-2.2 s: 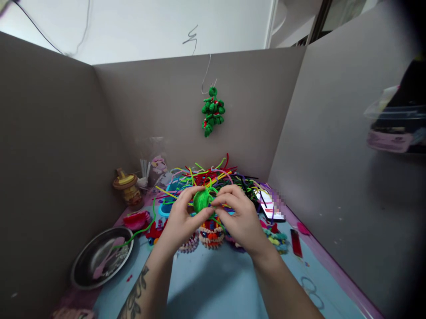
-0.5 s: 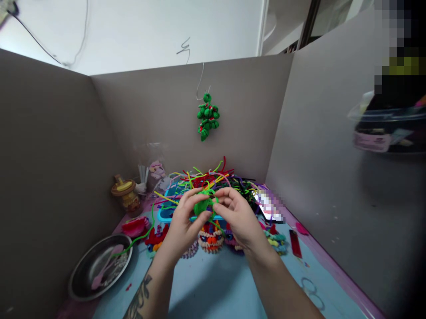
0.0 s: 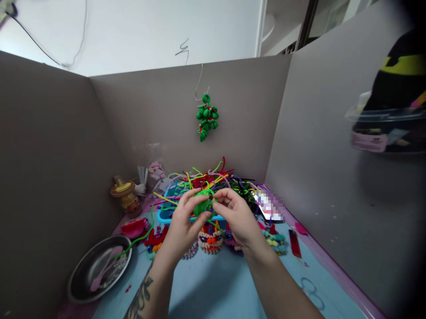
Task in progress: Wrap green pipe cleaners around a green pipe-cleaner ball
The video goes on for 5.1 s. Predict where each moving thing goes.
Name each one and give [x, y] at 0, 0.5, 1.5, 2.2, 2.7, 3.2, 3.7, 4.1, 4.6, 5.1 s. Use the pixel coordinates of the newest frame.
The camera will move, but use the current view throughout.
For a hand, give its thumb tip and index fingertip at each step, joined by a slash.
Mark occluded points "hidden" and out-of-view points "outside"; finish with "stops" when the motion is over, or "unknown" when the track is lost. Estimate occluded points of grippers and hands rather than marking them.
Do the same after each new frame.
green pipe-cleaner ball: [204, 205] [204, 206] [208, 214] [211, 217] [212, 213] [217, 214] [213, 213] [212, 199] [200, 204] [203, 207]
left hand: [208, 212]/[210, 199] [208, 211]/[209, 199] [210, 214]/[210, 211] [205, 208]/[204, 216] [207, 208]/[208, 209] [213, 213]/[215, 213] [214, 218]/[213, 217] [214, 214]/[198, 187] [206, 213]/[201, 192] [210, 216]/[207, 195]
right hand: [212, 204]/[215, 199] [212, 204]/[218, 197] [211, 209]/[215, 201] [210, 211]/[213, 203] [213, 206]/[217, 201] [214, 204]/[218, 198] [213, 205]/[217, 199] [221, 196]/[228, 193] [209, 207]/[210, 198] [210, 206]/[213, 205]

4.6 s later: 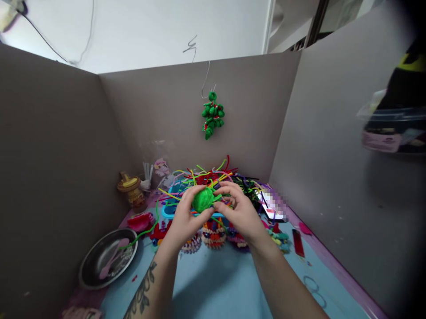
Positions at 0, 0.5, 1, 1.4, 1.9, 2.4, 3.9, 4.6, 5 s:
green pipe-cleaner ball: [205, 200] [209, 203] [212, 205] [211, 204] [209, 205] [209, 206] [213, 214] [212, 211] [210, 205]
left hand: [211, 209]/[206, 188] [216, 212]/[212, 192] [220, 219]/[217, 194] [217, 213]/[214, 192] [215, 212]/[214, 191] [212, 213]/[214, 192] [222, 223]/[225, 201] [218, 213]/[221, 200] [217, 212]/[214, 191]
right hand: [215, 203]/[215, 195] [215, 202]/[218, 202] [220, 198]/[224, 204] [223, 196]/[222, 201] [217, 201]/[216, 203] [220, 203]/[217, 203] [217, 212]/[222, 218] [223, 203]/[222, 208] [223, 200]/[224, 198]

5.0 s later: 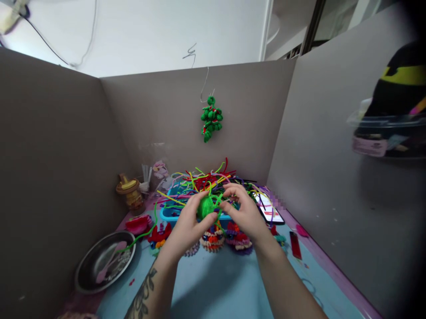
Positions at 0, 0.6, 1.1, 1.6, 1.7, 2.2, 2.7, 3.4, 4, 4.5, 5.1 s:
green pipe-cleaner ball: [208, 207] [212, 210] [214, 193] [207, 193] [206, 194] [213, 207] [213, 207] [217, 205] [216, 204] [212, 212] [212, 201]
left hand: [215, 214]/[212, 194] [217, 221]/[215, 196] [209, 201]/[199, 191] [205, 199]/[193, 190] [203, 197]/[192, 189] [208, 202]/[199, 189] [208, 203]/[201, 192] [215, 211]/[206, 191] [215, 212]/[204, 190] [210, 204]/[200, 188] [208, 202]/[201, 192]
right hand: [221, 202]/[222, 200] [218, 210]/[224, 214] [223, 195]/[224, 195] [219, 195]/[219, 196] [223, 193]/[222, 191] [214, 208]/[212, 192] [215, 205]/[212, 190] [216, 197]/[219, 191] [216, 198]/[220, 192] [215, 195]/[215, 192] [215, 209]/[211, 193]

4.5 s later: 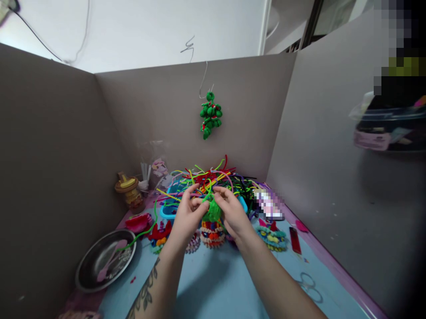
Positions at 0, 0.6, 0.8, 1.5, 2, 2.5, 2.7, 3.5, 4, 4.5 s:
green pipe-cleaner ball: [212, 209] [212, 198] [209, 202] [197, 199] [196, 235] outside outside outside outside outside
left hand: [210, 201]/[200, 185] [208, 199]/[200, 190] [208, 201]/[200, 190] [203, 204]/[193, 187] [204, 242]/[194, 223] outside outside unknown
right hand: [215, 192]/[215, 189] [215, 206]/[211, 191] [213, 206]/[206, 195] [209, 205]/[198, 194] [212, 247]/[197, 236] outside outside outside outside outside

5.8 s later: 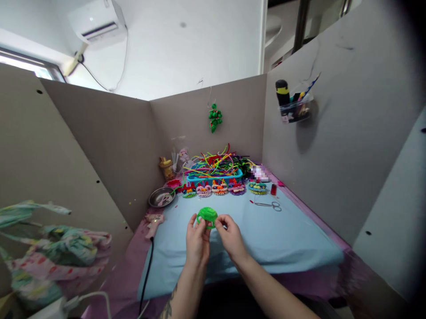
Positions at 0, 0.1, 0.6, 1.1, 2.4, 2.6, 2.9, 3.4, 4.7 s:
left hand: [205, 219]/[196, 215] [206, 219]/[197, 215] [209, 222]/[200, 216] [208, 221]/[198, 219] [212, 224]/[203, 220] [208, 222]/[202, 220] [206, 222]/[200, 220] [206, 221]/[199, 219] [210, 221]/[203, 216]

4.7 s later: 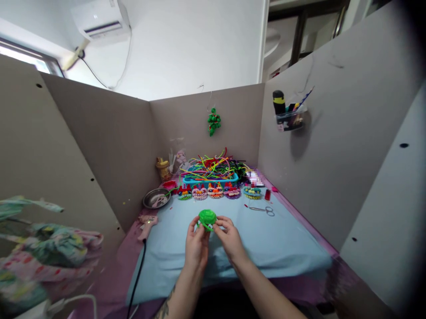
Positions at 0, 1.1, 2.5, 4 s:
green pipe-cleaner ball: [207, 219] [208, 206] [207, 193] [206, 190]
left hand: [204, 223]/[198, 218] [208, 206]/[203, 202] [203, 192]/[207, 190] [202, 189]/[203, 187]
right hand: [214, 223]/[213, 224] [219, 207]/[218, 210] [194, 185]/[191, 186] [228, 179]/[224, 177]

